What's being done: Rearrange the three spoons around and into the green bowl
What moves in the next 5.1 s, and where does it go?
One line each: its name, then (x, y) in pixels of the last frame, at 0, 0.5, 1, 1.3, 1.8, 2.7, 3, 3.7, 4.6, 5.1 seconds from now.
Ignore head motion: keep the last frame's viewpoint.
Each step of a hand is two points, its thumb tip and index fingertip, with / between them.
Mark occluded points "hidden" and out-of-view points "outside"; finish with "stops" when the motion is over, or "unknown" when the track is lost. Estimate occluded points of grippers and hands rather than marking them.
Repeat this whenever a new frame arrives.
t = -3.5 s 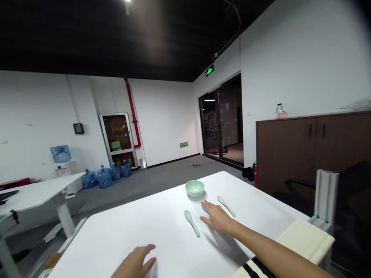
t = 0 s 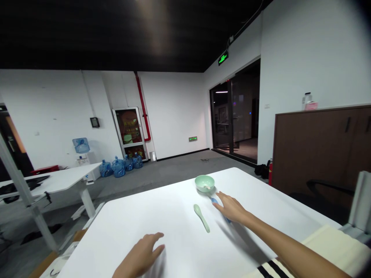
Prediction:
beige plastic spoon: (209, 188) (206, 186) (203, 183) (200, 182) (203, 204) (206, 212) stops
green plastic spoon: (202, 218) (202, 218) (202, 218) (202, 218) (202, 218) (202, 218) (202, 218) (198, 211) (230, 201) (229, 202)
right hand: (215, 203)/(214, 195) (207, 184)/(211, 186) unknown

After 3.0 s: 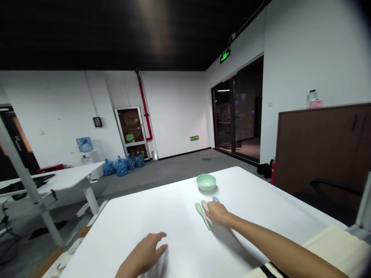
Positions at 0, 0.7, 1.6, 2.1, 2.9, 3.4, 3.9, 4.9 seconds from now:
green plastic spoon: (203, 215) (200, 210) (232, 200) (231, 200) hidden hidden hidden (234, 204)
right hand: (207, 213)/(209, 212) (205, 214)/(206, 214) (238, 205)/(237, 203) (234, 201)/(236, 201) (218, 204)/(217, 192) (218, 205)/(217, 193) (219, 205)/(218, 195) (208, 214)/(211, 211)

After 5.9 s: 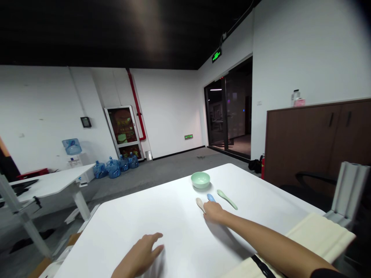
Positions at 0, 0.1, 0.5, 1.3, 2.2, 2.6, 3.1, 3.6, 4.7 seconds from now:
beige plastic spoon: (202, 207) (202, 207) (202, 206) (199, 187) (202, 183) stops
right hand: (206, 215)/(204, 209) (206, 215)/(204, 209) (206, 216)/(204, 208) (203, 192)/(206, 194) (201, 182)/(205, 181) (205, 181)/(209, 181) (212, 201)/(211, 189) (213, 200)/(212, 189) (208, 179)/(210, 177)

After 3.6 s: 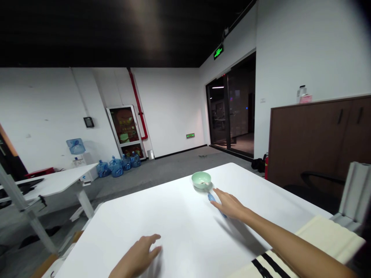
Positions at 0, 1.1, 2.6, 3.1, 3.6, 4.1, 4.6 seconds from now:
beige plastic spoon: (205, 184) (205, 184) (205, 182) (206, 203) (208, 207) stops
right hand: (213, 201)/(212, 190) (208, 179)/(210, 177) (210, 187)/(214, 190) (211, 211)/(216, 216) (214, 215)/(217, 218) (216, 215)/(217, 217) (214, 211)/(217, 212)

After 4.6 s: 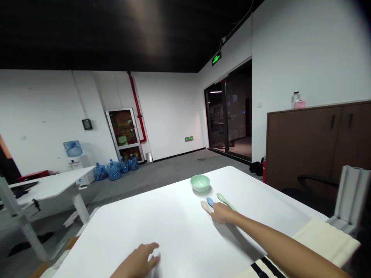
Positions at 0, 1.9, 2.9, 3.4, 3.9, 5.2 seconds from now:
blue plastic spoon: (211, 203) (214, 203) (193, 217) stops
right hand: (213, 215)/(216, 215) (217, 208)/(218, 207) (197, 222)/(198, 222) (194, 215)/(198, 215) (205, 205)/(206, 197) (213, 218)/(214, 214)

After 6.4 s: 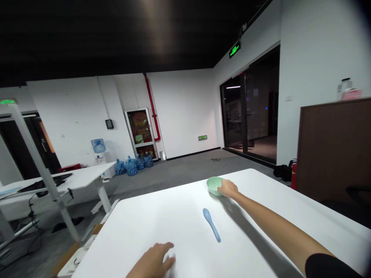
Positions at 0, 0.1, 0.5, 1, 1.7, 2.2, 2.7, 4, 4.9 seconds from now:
beige plastic spoon: hidden hidden (222, 191) (222, 191) (222, 191) (231, 190) (242, 190) (255, 206) (258, 208)

